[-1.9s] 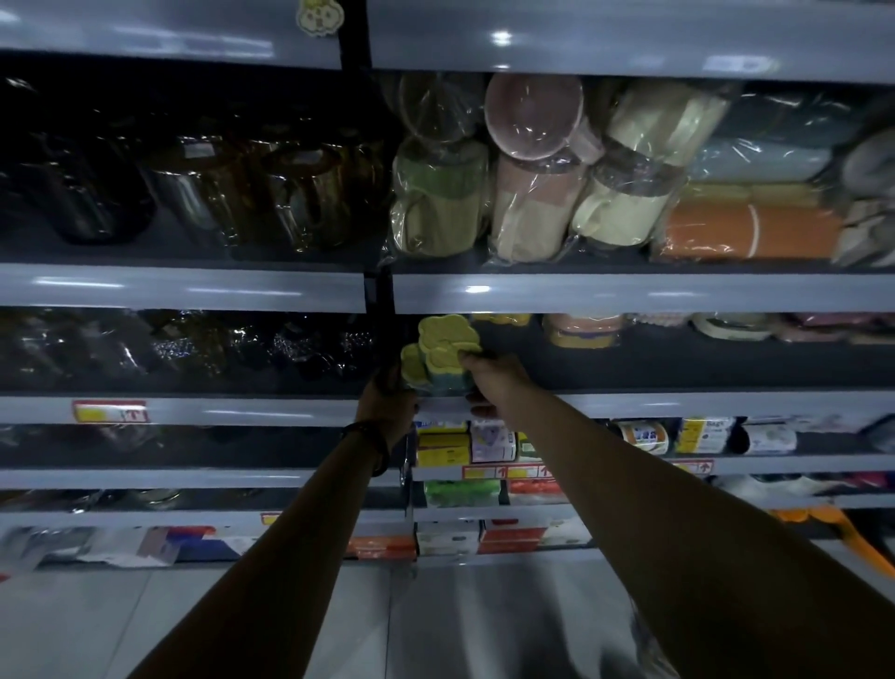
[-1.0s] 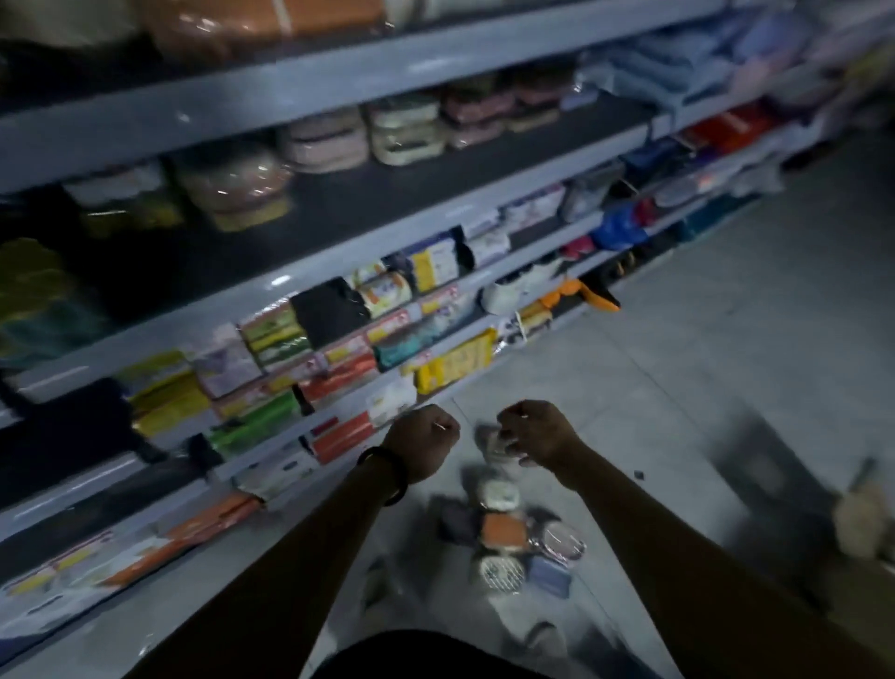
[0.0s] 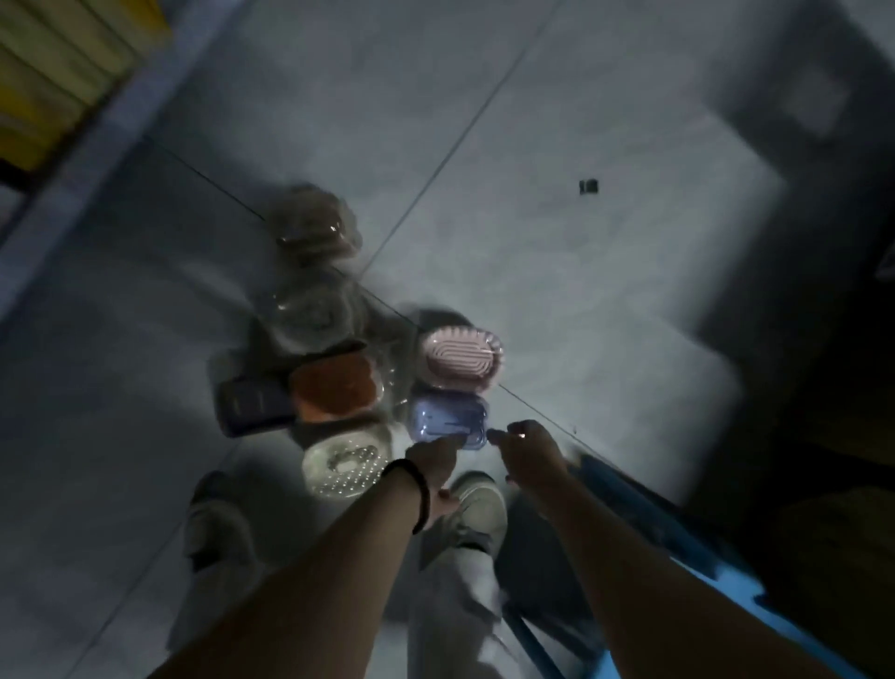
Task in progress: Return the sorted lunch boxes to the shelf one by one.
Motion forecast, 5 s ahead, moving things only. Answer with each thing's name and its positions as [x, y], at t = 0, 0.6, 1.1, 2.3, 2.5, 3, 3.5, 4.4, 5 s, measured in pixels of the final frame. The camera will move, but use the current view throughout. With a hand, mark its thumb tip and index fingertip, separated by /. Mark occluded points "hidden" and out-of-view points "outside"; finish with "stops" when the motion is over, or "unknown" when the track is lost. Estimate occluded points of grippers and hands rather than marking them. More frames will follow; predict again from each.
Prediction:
translucent blue lunch box stack: [449, 419] [450, 420] [498, 434] hidden hidden hidden hidden hidden hidden
left hand: [467, 441]/[457, 455] [445, 409]/[429, 408] [484, 420]/[461, 415] unknown
right hand: [480, 432]/[502, 434] [454, 420]/[465, 412] [507, 427]/[520, 420] unknown

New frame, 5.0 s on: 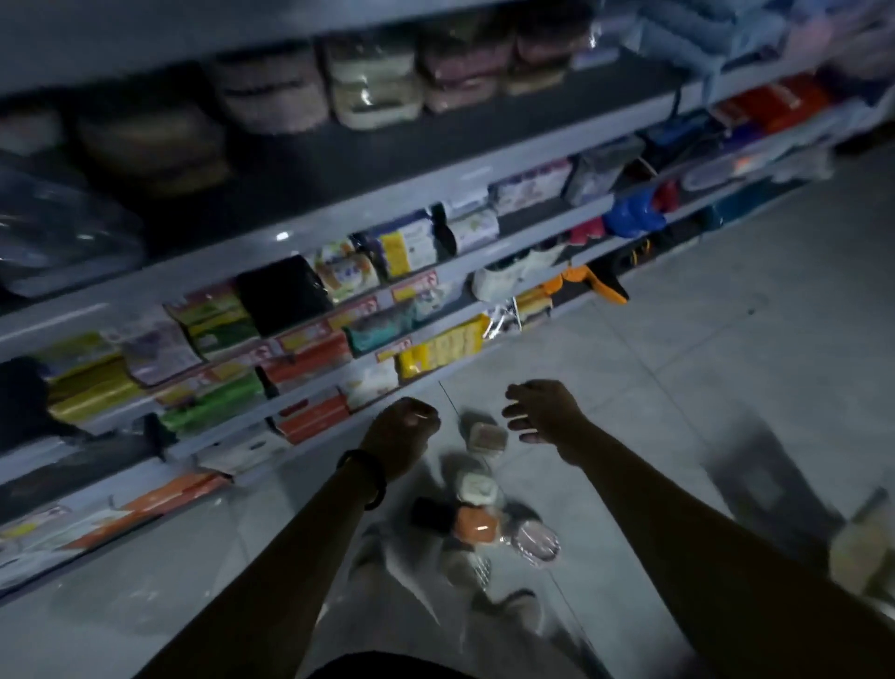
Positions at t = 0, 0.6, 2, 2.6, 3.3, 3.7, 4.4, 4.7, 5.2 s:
clear brown lunch box stack: [487, 438] [487, 438] [550, 349] [441, 284] [190, 214] [173, 170] [156, 179] [155, 178] [167, 169]
left hand: [433, 433]/[443, 442] [482, 437]/[475, 440] [550, 328]/[555, 342] [422, 283]/[416, 270] [148, 219]/[186, 234] [147, 159]/[154, 156] [131, 148]/[131, 158] [166, 182]/[130, 157] [383, 335]/[373, 343]
right hand: [508, 394]/[508, 406] [514, 452]/[517, 462] [586, 327]/[567, 338] [497, 257]/[477, 267] [205, 128]/[248, 212] [179, 107]/[234, 160] [158, 121]/[192, 163] [171, 118]/[198, 166] [449, 296]/[445, 312]

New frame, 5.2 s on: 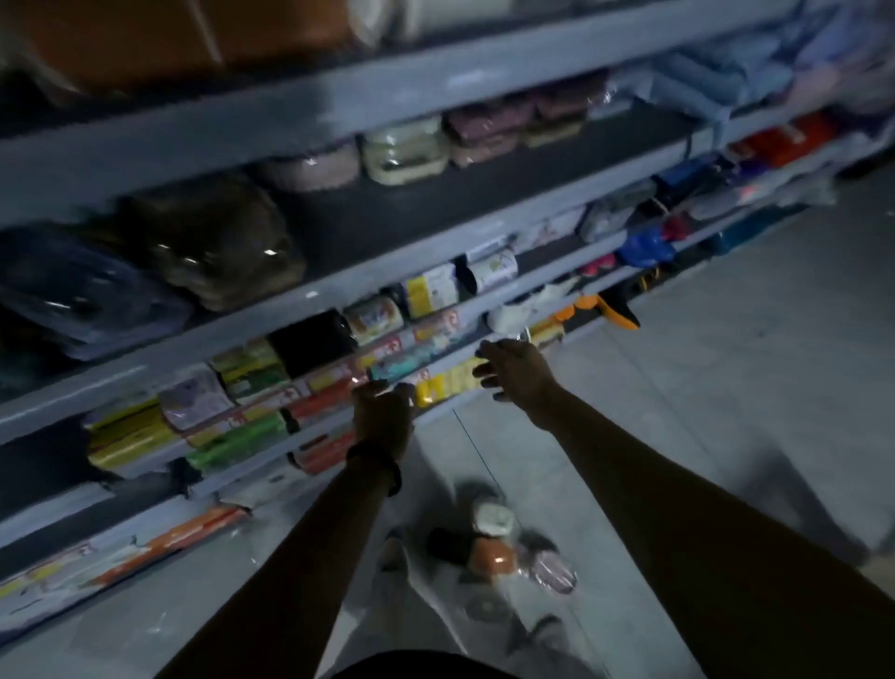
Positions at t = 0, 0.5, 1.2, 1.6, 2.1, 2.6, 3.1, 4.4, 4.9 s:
pink ribbed oval box stack: [554, 571] [554, 571] [554, 575] [576, 563] [655, 482] [643, 346] [435, 217] [345, 206] [345, 206]
left hand: [417, 386]/[406, 392] [561, 548]/[560, 547] [556, 560]/[540, 563] [574, 558]/[551, 552] [664, 493]/[631, 455] [650, 397]/[616, 344] [421, 256]/[378, 230] [383, 255]/[330, 236] [500, 403]/[503, 410]
right hand: [480, 348]/[477, 363] [604, 553]/[605, 564] [567, 567]/[563, 571] [590, 555]/[586, 559] [676, 476]/[668, 473] [696, 320]/[680, 310] [484, 185]/[488, 214] [399, 168]/[410, 190] [519, 370]/[518, 374]

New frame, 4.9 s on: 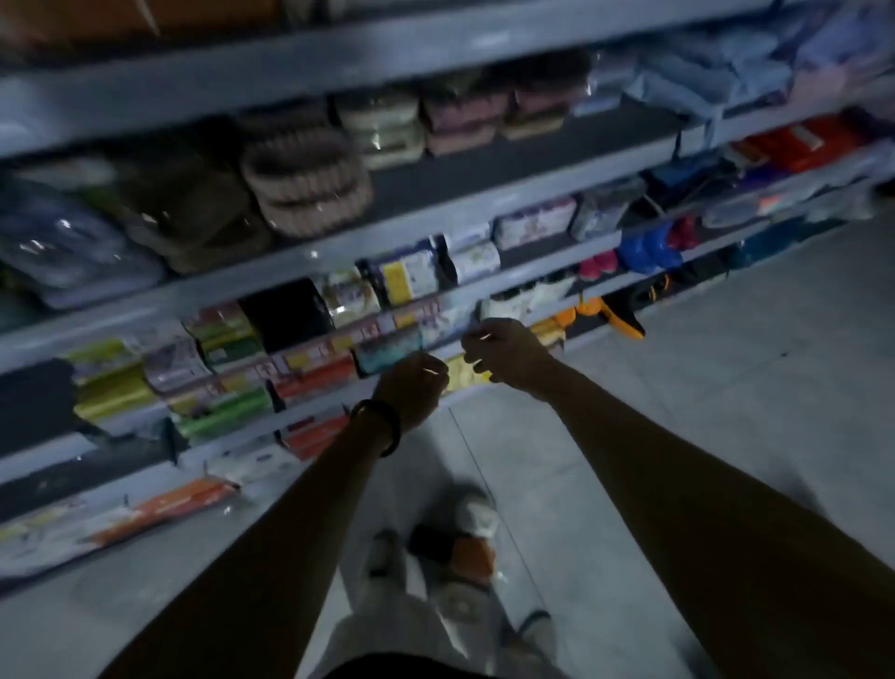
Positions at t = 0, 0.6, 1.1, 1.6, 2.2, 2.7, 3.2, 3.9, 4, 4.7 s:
cream perforated box stack with clear lid: [461, 602] [461, 602] [463, 605] [465, 608] [521, 520] [548, 377] [475, 255] [439, 131] [435, 133] [411, 145]
left hand: [446, 379]/[448, 386] [478, 561]/[467, 566] [451, 582]/[445, 582] [465, 597]/[460, 588] [521, 542]/[500, 486] [565, 412]/[521, 348] [490, 293]/[428, 255] [478, 135]/[389, 128] unknown
right hand: [467, 348]/[466, 351] [525, 562]/[534, 576] [467, 605]/[478, 601] [469, 606]/[469, 589] [531, 519]/[522, 511] [567, 356]/[546, 354] [510, 212]/[483, 222] [461, 59]/[452, 86] unknown

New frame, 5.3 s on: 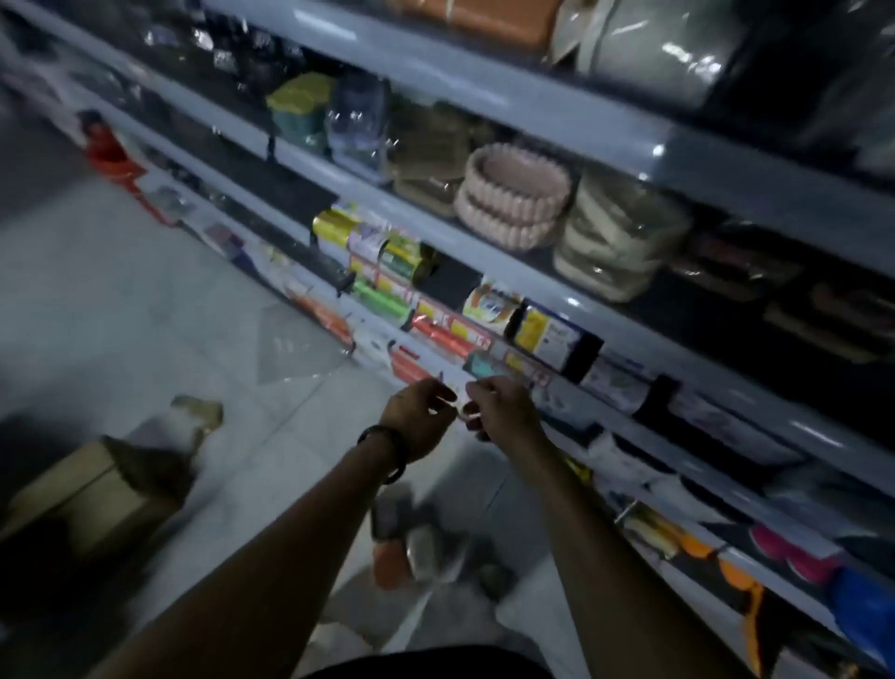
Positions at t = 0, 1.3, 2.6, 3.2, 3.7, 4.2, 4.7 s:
white cartoon-printed lunch box stack: hidden [417, 552] [438, 520] [445, 477] [669, 405] [790, 311] [739, 298]
left hand: [453, 410]/[452, 399] [432, 554]/[435, 559] [441, 520]/[427, 520] [440, 472]/[432, 461] [662, 374]/[607, 354] [784, 273]/[758, 308] [752, 271]/[697, 277]
right hand: [464, 384]/[464, 400] [414, 552]/[415, 534] [441, 513]/[451, 501] [494, 443]/[477, 463] [725, 397]/[684, 403] [871, 260]/[798, 282] [811, 269]/[765, 282]

